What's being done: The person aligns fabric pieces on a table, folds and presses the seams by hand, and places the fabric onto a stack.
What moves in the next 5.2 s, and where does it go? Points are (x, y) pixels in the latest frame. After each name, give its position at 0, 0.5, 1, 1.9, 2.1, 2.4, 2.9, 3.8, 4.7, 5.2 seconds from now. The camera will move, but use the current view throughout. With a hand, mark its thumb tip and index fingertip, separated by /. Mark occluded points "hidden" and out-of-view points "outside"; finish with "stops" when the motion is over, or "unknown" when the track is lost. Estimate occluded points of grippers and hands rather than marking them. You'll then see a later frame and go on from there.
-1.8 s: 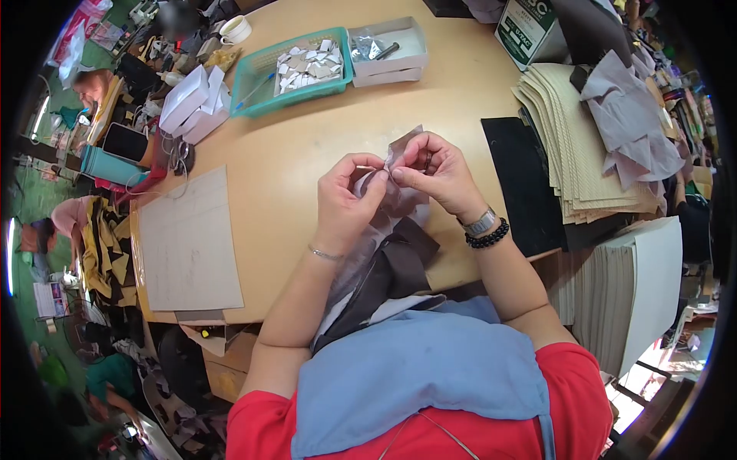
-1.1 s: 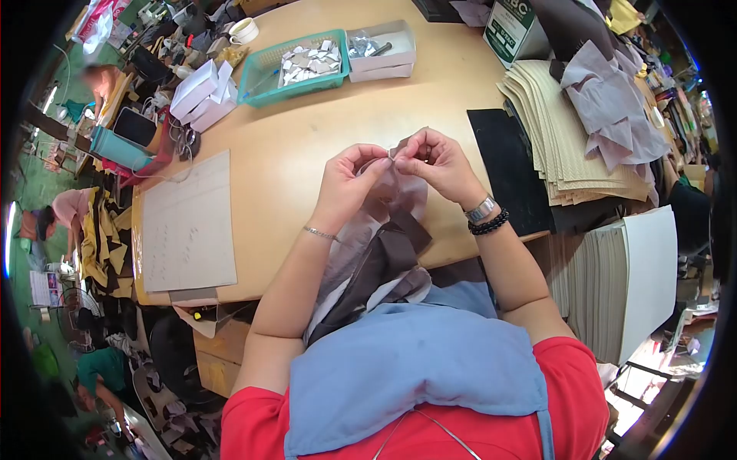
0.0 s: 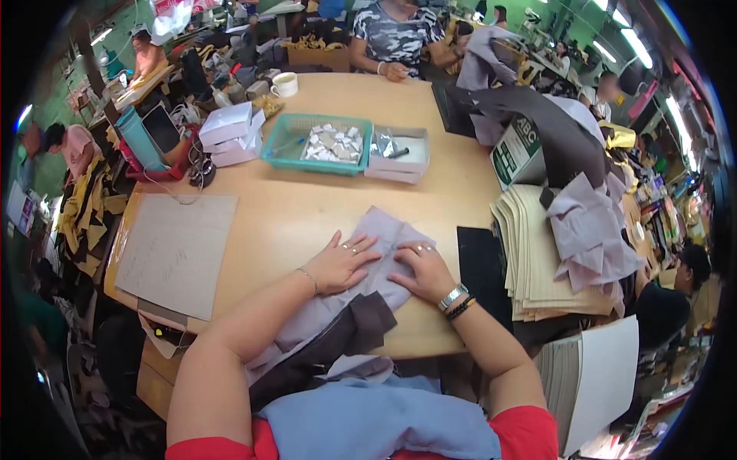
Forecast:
lavender and dark brown sewn fabric piece: (348, 301) (349, 298) (349, 295) (350, 297) (353, 294) (366, 290) (362, 289) (356, 289) (360, 292) (362, 291)
left hand: (363, 276)/(375, 254) (359, 276)/(385, 240) (358, 276)/(386, 248) (360, 276)/(384, 250) (360, 275)/(382, 249) (386, 250)/(385, 241) (385, 242)/(381, 238) (379, 239)/(375, 238) (383, 240)/(377, 239) (387, 240)/(383, 238)
right hand: (395, 272)/(404, 261) (397, 256)/(407, 251) (398, 256)/(395, 243) (396, 254)/(394, 245) (397, 254)/(397, 245) (399, 254)/(401, 247) (398, 254)/(398, 247) (390, 248)/(401, 247) stops

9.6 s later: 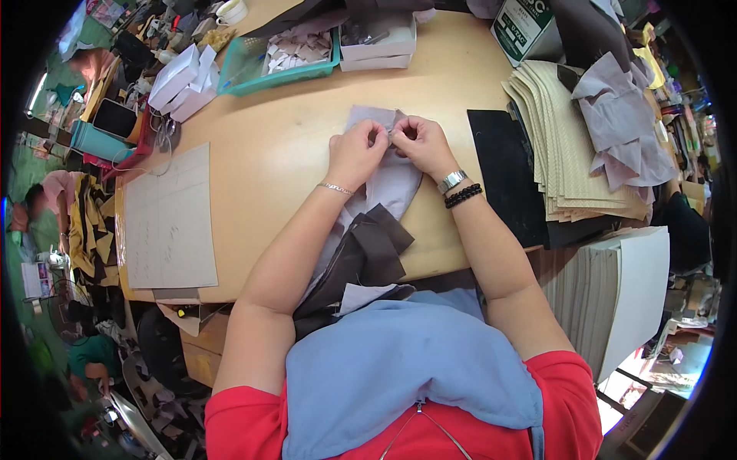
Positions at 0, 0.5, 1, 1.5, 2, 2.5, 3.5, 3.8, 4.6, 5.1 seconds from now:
lavender and dark brown sewn fabric piece: (365, 217) (364, 215) (364, 216) (363, 227) (383, 251) (377, 231) (360, 218) stops
left hand: (386, 136)/(381, 137) (385, 132)/(380, 131) (386, 133)/(381, 134) (386, 170)/(381, 151) (402, 232)/(410, 234) (396, 159)/(397, 150) (382, 150)/(391, 137) (383, 154)/(393, 143) stops
right hand: (390, 134)/(391, 136) (391, 133)/(390, 135) (391, 127)/(393, 130) (412, 170)/(419, 164) (434, 219)/(445, 211) (430, 163)/(433, 137) (425, 149)/(414, 135) (424, 150)/(401, 135) stops

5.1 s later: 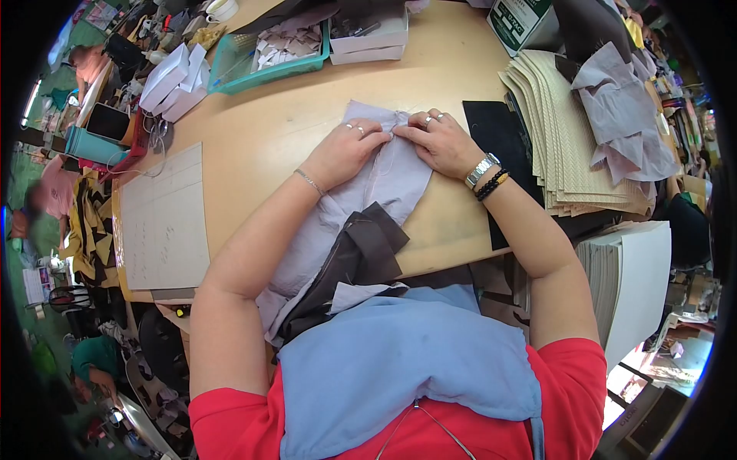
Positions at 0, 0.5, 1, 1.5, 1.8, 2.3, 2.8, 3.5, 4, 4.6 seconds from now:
left hand: (373, 147)/(387, 138) (374, 151)/(386, 142) (378, 149)/(382, 142) (379, 148)/(384, 141) (378, 148)/(384, 142) (377, 148)/(383, 142) (373, 151)/(380, 147) (365, 182)/(374, 179) (365, 190)/(375, 189) (364, 193)/(365, 180)
right hand: (417, 144)/(398, 131) (417, 141)/(401, 126) (410, 133)/(399, 118) (399, 119)/(400, 110) (393, 112)/(394, 107) (406, 121)/(401, 116) (403, 137)/(395, 130) (402, 138)/(394, 133) (392, 174)/(386, 167) (385, 184)/(380, 177)

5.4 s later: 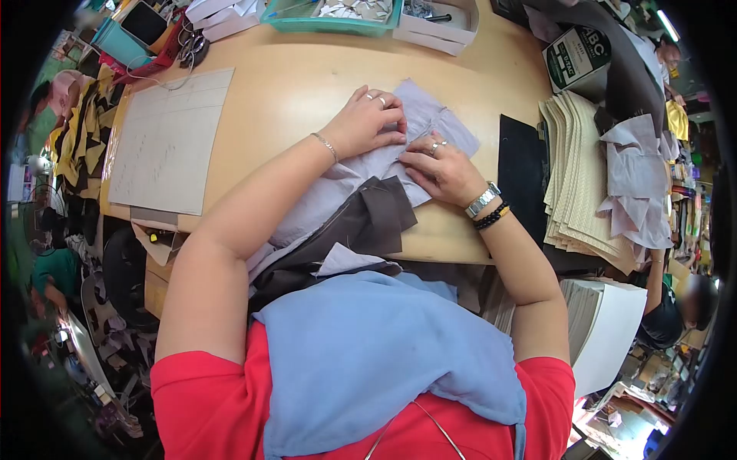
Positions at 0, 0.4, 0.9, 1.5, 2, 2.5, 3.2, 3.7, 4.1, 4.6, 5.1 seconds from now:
lavender and dark brown sewn fabric piece: (364, 186) (368, 192) (375, 194) (371, 194) (371, 193) (371, 191) (373, 195) (370, 197) (369, 196) (363, 201) (362, 201)
left hand: (398, 140)/(396, 130) (385, 168)/(378, 162) (371, 196)/(363, 187) (373, 202)/(363, 187) (370, 202)/(380, 175) (364, 203)/(373, 178) (368, 203)/(368, 188) (360, 217)/(364, 211) (358, 226)/(365, 214) (353, 226)/(351, 221) (371, 187)/(363, 186)
right hand: (411, 171)/(405, 160) (413, 174)/(399, 163) (422, 181)/(392, 168) (409, 186)/(384, 174) (411, 194)/(393, 182) (394, 181)/(390, 172) (388, 195)/(388, 186) (387, 188)/(386, 180) (388, 190)/(387, 179) (388, 193)/(389, 180) (390, 202)/(388, 191)

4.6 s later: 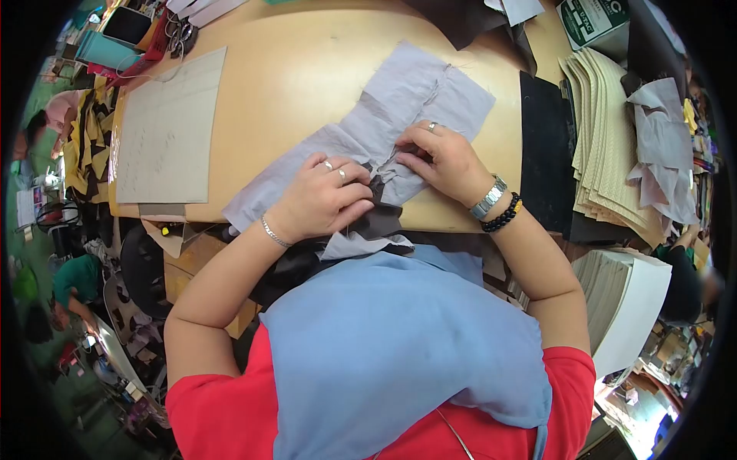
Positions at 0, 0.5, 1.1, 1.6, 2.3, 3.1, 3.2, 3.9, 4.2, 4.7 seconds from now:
left hand: (368, 199)/(365, 193) (385, 155)/(377, 154) (384, 149)/(379, 155) (384, 149)/(378, 155) (383, 154)/(385, 148) (372, 169)/(390, 164) (373, 168)/(390, 163) (379, 159)/(412, 134) (419, 139)/(429, 112) (435, 99)/(429, 92)
right hand: (404, 160)/(404, 146) (406, 169)/(404, 158) (408, 184)/(401, 175) (408, 169)/(396, 158) (410, 178)/(395, 165) (424, 175)/(407, 149) (424, 173)/(409, 146) (443, 139)/(444, 106) (449, 125)/(453, 103) (453, 125)/(454, 106)

